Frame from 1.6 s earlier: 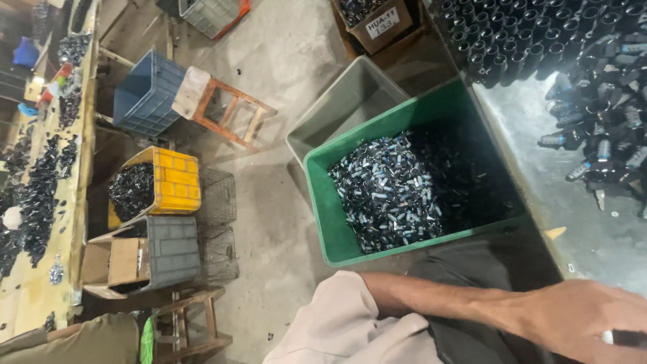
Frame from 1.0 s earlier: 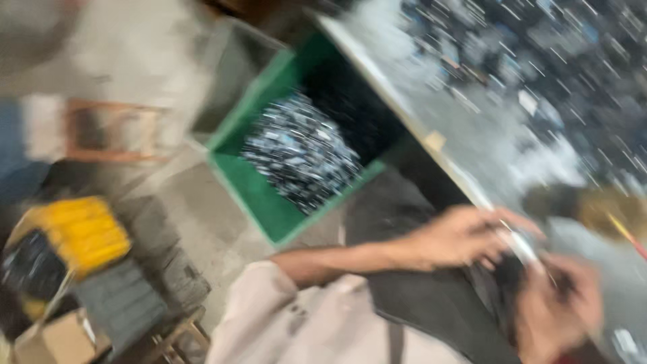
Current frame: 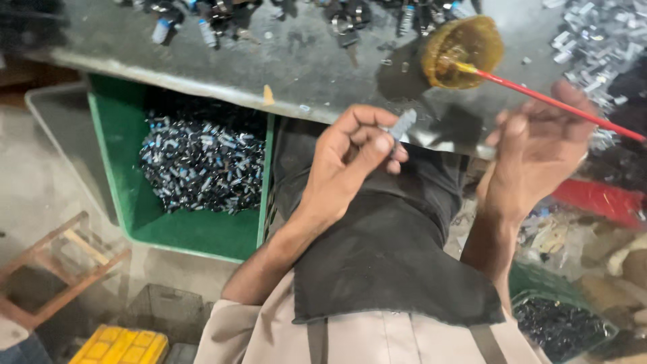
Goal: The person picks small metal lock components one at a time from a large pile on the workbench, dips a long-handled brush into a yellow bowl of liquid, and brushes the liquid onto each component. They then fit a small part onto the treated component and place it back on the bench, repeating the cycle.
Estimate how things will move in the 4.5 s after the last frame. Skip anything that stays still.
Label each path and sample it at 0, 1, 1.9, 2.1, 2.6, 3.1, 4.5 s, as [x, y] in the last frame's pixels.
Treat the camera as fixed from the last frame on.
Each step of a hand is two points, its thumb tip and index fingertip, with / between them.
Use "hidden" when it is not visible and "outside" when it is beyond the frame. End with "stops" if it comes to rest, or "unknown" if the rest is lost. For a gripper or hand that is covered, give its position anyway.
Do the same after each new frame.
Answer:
red long-handled brush: [554, 102] [554, 102] [554, 102] [554, 102] [554, 102] [554, 102] [536, 93]
grey and blue lock cylinder with keys: hidden hidden [302, 47] [323, 95] [368, 145] [377, 147] [394, 102]
left hand: [383, 141]/[391, 128] [251, 170]/[248, 164] [299, 48]/[292, 36] [308, 88]/[329, 96] [361, 147]/[374, 132] [367, 149]/[387, 137] [382, 115]/[390, 106]
right hand: [513, 122]/[548, 102] [393, 151]/[394, 129] [400, 147]/[406, 150] [401, 145]/[409, 142] [383, 155]/[395, 150] [386, 157]/[394, 150] [516, 103]/[531, 87]

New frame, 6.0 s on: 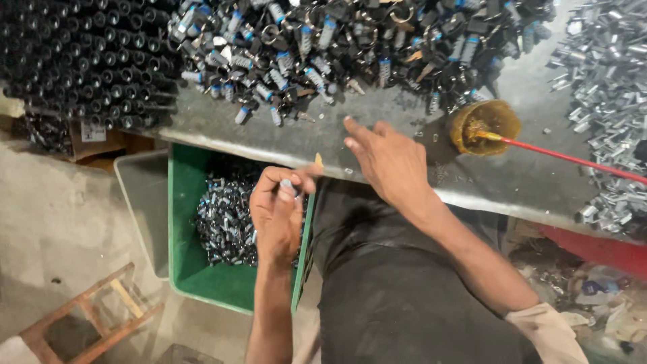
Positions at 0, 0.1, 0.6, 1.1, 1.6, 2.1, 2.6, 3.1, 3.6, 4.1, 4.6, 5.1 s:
red long-handled brush: [566, 157] [566, 157] [566, 157] [566, 157] [566, 157] [572, 172] [538, 155] [538, 155] [538, 155] [538, 155] [538, 155] [545, 152]
grey and blue lock cylinder with keys: [288, 188] [302, 200] [390, 199] [400, 203] [429, 186] [453, 159] hidden hidden hidden hidden hidden hidden
grey and blue lock cylinder with keys: hidden hidden hidden hidden hidden hidden hidden hidden [403, 196] [395, 177] [409, 196] [446, 166]
left hand: [296, 189]/[302, 185] [295, 190]/[316, 197] [387, 204]/[394, 187] [395, 210]/[404, 196] [415, 193]/[422, 182] [442, 163]/[452, 165] [389, 80]/[368, 90] [349, 133]/[357, 136] [423, 203]/[421, 198] [403, 182]/[406, 170] [405, 202]/[416, 190] [432, 179]/[439, 170]
right hand: [351, 146]/[350, 125] [352, 163]/[354, 133] [405, 207]/[412, 199] [414, 213]/[421, 205] [521, 185]/[548, 163] [574, 174]/[575, 170] [435, 203]/[435, 185] [427, 203]/[426, 192] [436, 204]/[439, 203] [419, 195]/[429, 194] [416, 204]/[428, 200] [565, 176]/[587, 163]

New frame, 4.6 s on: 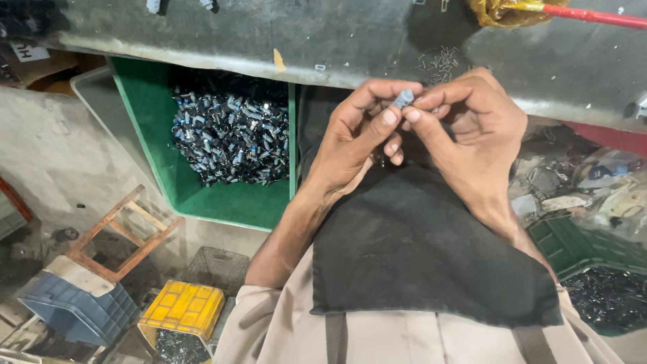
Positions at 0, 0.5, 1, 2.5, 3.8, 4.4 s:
red long-handled brush: [602, 17] [613, 11] [645, 29] [637, 28] [636, 32] outside
grey and blue lock cylinder with keys: [401, 102] [455, 52] [457, 40] hidden hidden hidden
grey and blue lock cylinder with keys: hidden hidden hidden hidden [451, 71] [471, 44]
left hand: [395, 113]/[411, 92] [432, 76]/[445, 59] [425, 50]/[448, 44] outside [425, 78]/[439, 70] [438, 54]/[464, 46]
right hand: [411, 112]/[426, 106] [633, 50]/outside outside [420, 103]/[420, 97] [635, 47]/outside outside

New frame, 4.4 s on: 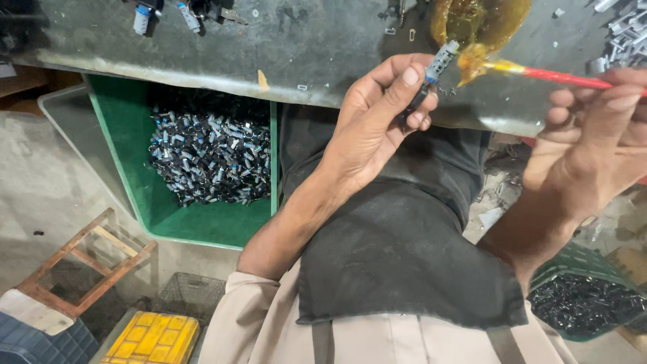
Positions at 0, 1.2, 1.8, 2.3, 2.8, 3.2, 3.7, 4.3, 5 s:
red long-handled brush: [586, 83] [569, 55] [569, 55] [569, 55] [569, 55] [573, 58] [595, 63] [567, 64] [567, 64]
grey and blue lock cylinder with keys: hidden hidden [370, 105] [388, 117] [392, 119] [409, 98] [425, 68] hidden hidden
grey and blue lock cylinder with keys: hidden hidden [307, 13] [307, 13] [307, 13] [307, 13] [307, 13] [307, 13] [382, 129]
right hand: [611, 100]/[598, 90] [387, 124]/[385, 113] [401, 124]/[414, 117] [401, 127]/[416, 125] [399, 129]/[417, 121] [549, 84]/[596, 54] [592, 73]/[589, 64] [395, 113]/[398, 89] [398, 144]/[410, 135]

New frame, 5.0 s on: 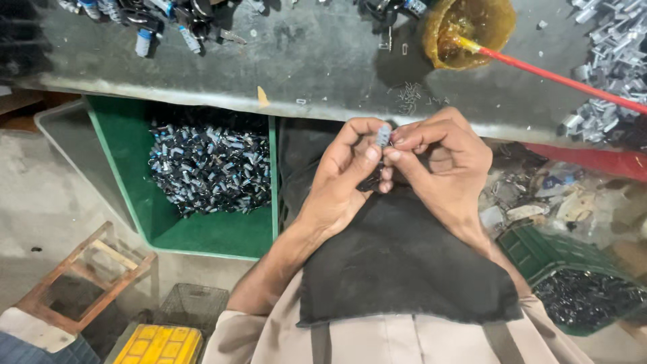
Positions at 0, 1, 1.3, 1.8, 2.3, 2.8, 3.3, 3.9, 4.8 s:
grey and blue lock cylinder with keys: [381, 141] [392, 149] [373, 120] [332, 118] [358, 136] [383, 127] [343, 118] [353, 166] hidden
left hand: [373, 149]/[382, 133] [379, 155]/[394, 139] [361, 129]/[377, 111] [326, 123]/[342, 106] [377, 143]/[381, 140] [389, 139]/[379, 135] [352, 123]/[347, 114] [352, 168]/[350, 165] [390, 104]/[388, 102]
right hand: [396, 153]/[408, 144] [400, 156]/[416, 145] [410, 129]/[409, 115] [399, 129]/[405, 94] [391, 145]/[397, 135] [400, 150]/[408, 143] [416, 162]/[429, 165] [406, 168]/[415, 166] [401, 172]/[410, 172]

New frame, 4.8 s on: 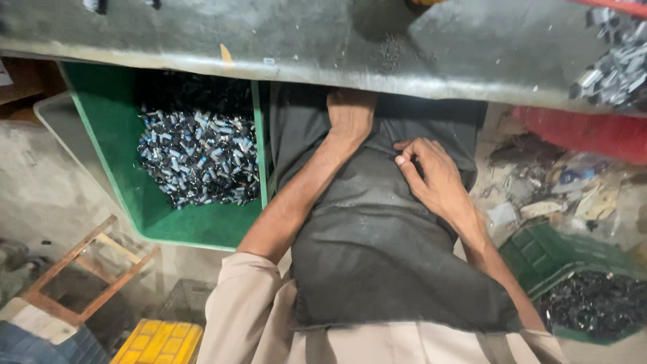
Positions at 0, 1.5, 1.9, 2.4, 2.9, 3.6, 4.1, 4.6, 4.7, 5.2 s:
red long-handled brush: [619, 3] [619, 3] [619, 3] outside outside stops
grey and blue lock cylinder with keys: hidden [402, 109] [410, 134] [405, 13] [347, 87] hidden hidden hidden hidden hidden
grey and blue lock cylinder with keys: hidden hidden hidden hidden hidden hidden outside [376, 93] [375, 95] [388, 82]
left hand: [378, 74]/[376, 72] [398, 117]/[407, 104] [400, 138]/[415, 127] [381, 30]/[401, 21] [323, 88]/[358, 60] outside outside [366, 104]/[374, 82] [365, 109]/[374, 87] [367, 92]/[383, 74]
right hand: [390, 150]/[400, 150] [417, 128]/[435, 116] [422, 143]/[445, 109] [631, 13]/[639, 9] [495, 67]/[493, 44] [344, 97]/[344, 71] [388, 107]/[390, 106] [389, 103]/[402, 96] [390, 108]/[403, 100] [521, 48]/outside

